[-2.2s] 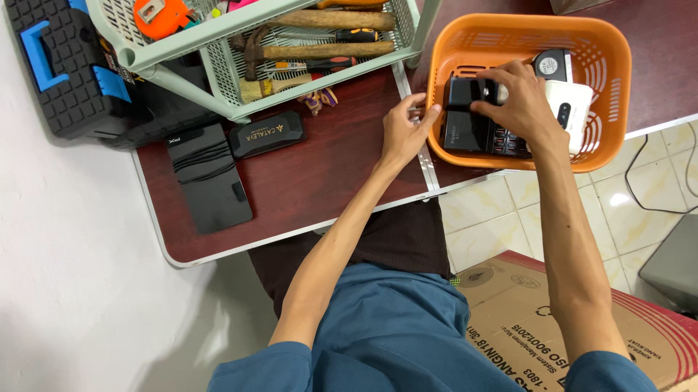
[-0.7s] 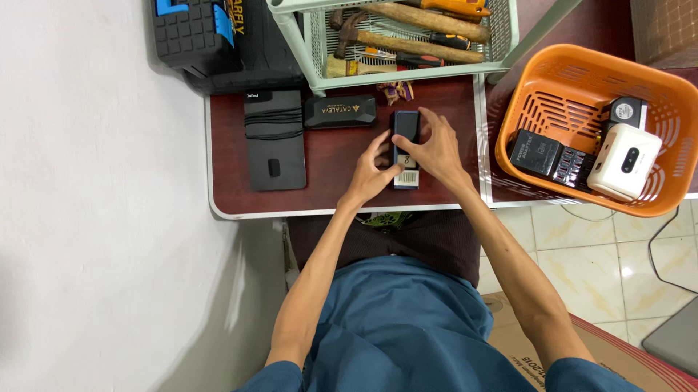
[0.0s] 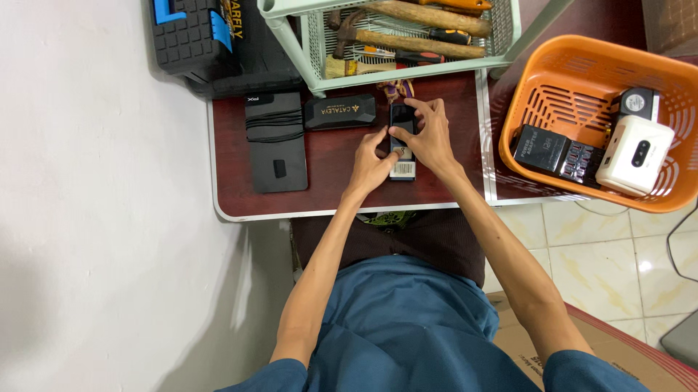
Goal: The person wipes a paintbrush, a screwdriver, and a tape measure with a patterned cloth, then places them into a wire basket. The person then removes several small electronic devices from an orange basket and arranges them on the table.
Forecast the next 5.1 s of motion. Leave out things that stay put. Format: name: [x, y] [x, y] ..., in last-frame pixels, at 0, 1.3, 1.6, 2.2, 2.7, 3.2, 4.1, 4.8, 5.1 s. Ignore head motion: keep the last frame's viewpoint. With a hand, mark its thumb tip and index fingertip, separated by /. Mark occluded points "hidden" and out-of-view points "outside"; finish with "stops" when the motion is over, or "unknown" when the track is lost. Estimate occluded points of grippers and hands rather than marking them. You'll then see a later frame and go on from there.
slim blue device with barcode label: [402, 142] [445, 144] [445, 144] [445, 144] [378, 140] [362, 138] [377, 129] stops
black Cataleya case: [339, 111] [339, 111] [348, 107] [339, 129] [341, 134] [331, 135] [339, 131] stops
black multi-port USB power adapter: [557, 156] [557, 156] [557, 156] [557, 156] [557, 156] [557, 156] [553, 144] [572, 131] [567, 101]
left hand: [399, 154]/[385, 127] [470, 121]/[476, 111] [343, 122]/[331, 113] [335, 136]/[322, 117] [352, 139]/[317, 123] [347, 140]/[314, 118] [517, 142]/[530, 130] [522, 130]/[531, 108] [534, 135]/[536, 103]
right hand: [390, 132]/[407, 101] [540, 114]/[552, 103] [380, 121]/[380, 103] [367, 137]/[366, 127] [379, 146]/[406, 108] [374, 130]/[393, 108] [544, 135]/[552, 121] [573, 114]/[580, 99] [583, 84]/[595, 69]

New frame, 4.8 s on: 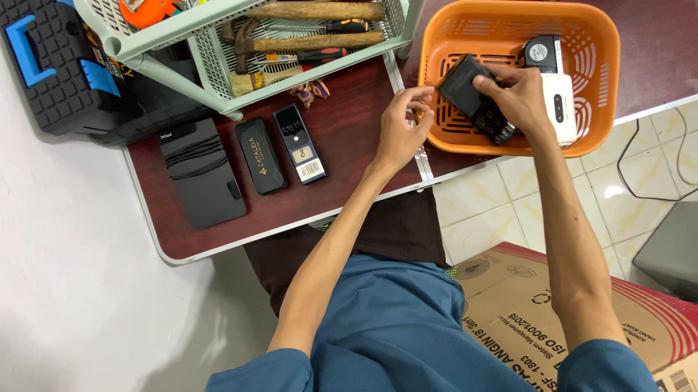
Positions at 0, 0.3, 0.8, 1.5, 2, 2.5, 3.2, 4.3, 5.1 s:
black multi-port USB power adapter: [480, 100] [459, 76] [373, 107] [351, 125] [343, 126] [337, 122] [352, 122] stops
white boxy device: [556, 108] [556, 108] [556, 108] [556, 108] [556, 108] [556, 108] [494, 87] [389, 93] [398, 100]
black and silver laser level: [542, 56] [542, 56] [542, 56] [542, 56] [542, 56] [542, 56] [542, 56] [542, 56] [576, 62]
orange plastic basket: [519, 78] [519, 78] [519, 78] [519, 78] [519, 78] [519, 78] [521, 76] [548, 70] [548, 70]
left hand: [430, 112]/[432, 89] [440, 116]/[431, 84] [363, 126]/[348, 107] [358, 141]/[323, 113] [344, 141]/[327, 118] [356, 126]/[350, 110] [437, 108]/[434, 100] [336, 96]/[348, 82] [452, 109]/[431, 84]
right hand: [476, 83]/[481, 66] [468, 55]/[479, 36] [377, 85]/[395, 69] [352, 110]/[368, 97] [351, 113]/[362, 101] [367, 121]/[366, 109] [474, 106]/[500, 72] [373, 112]/[395, 75] [545, 66]/[565, 47]

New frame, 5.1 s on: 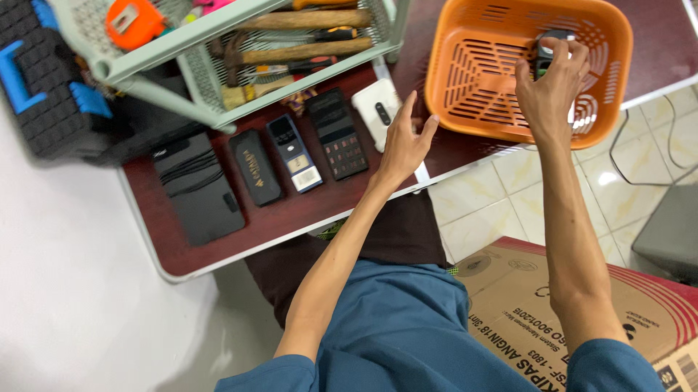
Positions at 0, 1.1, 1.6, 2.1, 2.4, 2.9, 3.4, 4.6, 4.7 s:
black and silver laser level: [553, 63] [498, 59] [508, 51] [508, 54] [500, 52] [517, 45] [502, 18] [487, 67] [476, 89]
orange plastic basket: [528, 71] [546, 64] [546, 63] [514, 59] [489, 48] [479, 31] outside stops
left hand: [435, 116]/[413, 92] [451, 102]/[438, 76] [456, 81]/[441, 70] [469, 108]/[450, 100] [429, 80]/[419, 72] [428, 72]/[419, 67] [449, 99]/[438, 80] [423, 73]/[424, 53] [414, 81]/[414, 64]
right hand: [523, 67]/[542, 47] [483, 96]/[520, 54] [500, 81]/[530, 48] [505, 82]/[532, 49] [493, 82]/[520, 51] [508, 83]/[533, 52] [500, 48]/[524, 25] [480, 109]/[505, 76] [471, 126]/[492, 98]

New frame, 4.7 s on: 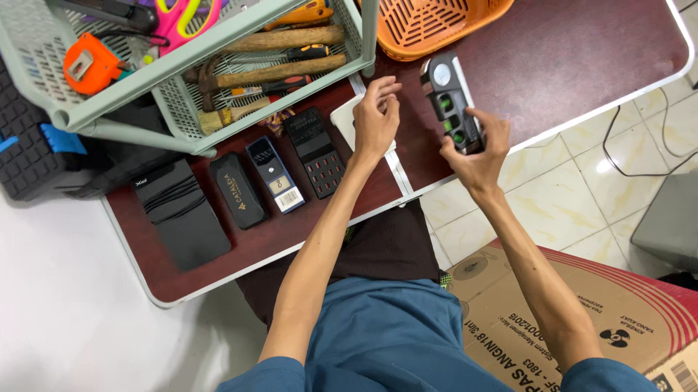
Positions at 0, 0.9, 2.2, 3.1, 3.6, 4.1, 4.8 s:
white boxy device: [348, 124] [346, 150] [267, 191] stops
black and silver laser level: [453, 105] [403, 119] [368, 141] stops
purple patterned cloth: [276, 122] [276, 122] [276, 136] [298, 167] [288, 187] [285, 188] [280, 166]
left hand: [393, 96]/[392, 79] [384, 136]/[380, 118] [241, 196]/[228, 185] [266, 182]/[254, 149] [250, 198]/[249, 179] [242, 204]/[231, 194] [237, 198]/[228, 178]
right hand: [450, 140]/[470, 113] [407, 143]/[424, 115] [280, 135]/[267, 125] [300, 172]/[296, 154] [293, 184]/[289, 151] [286, 174]/[292, 161] [294, 168]/[283, 145]

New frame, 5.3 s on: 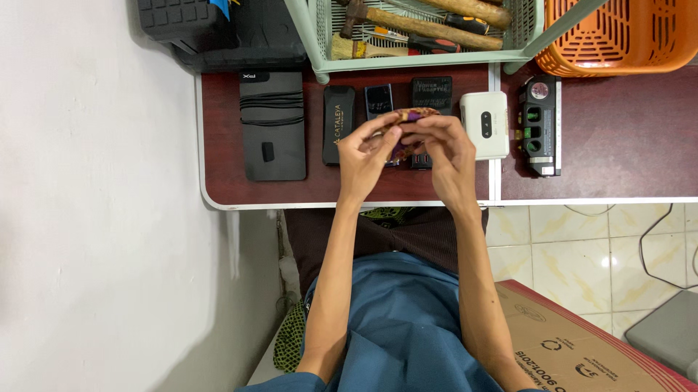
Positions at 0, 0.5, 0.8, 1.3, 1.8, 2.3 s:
black Cataleya case: [338, 123] [338, 123] [338, 123] [336, 123] [327, 123] [383, 114]
purple patterned cloth: [409, 131] [404, 150] [407, 150] [424, 141] [420, 139] [438, 76]
left hand: [398, 131]/[395, 114] [403, 142]/[399, 128] [400, 137]/[398, 137] [351, 135]/[334, 122] [342, 138]/[315, 117] [354, 116]/[378, 103]
right hand: [430, 136]/[420, 124] [421, 135]/[415, 131] [432, 127]/[427, 123] [439, 127]/[434, 121] [435, 130]/[424, 121] [451, 115]/[447, 94]

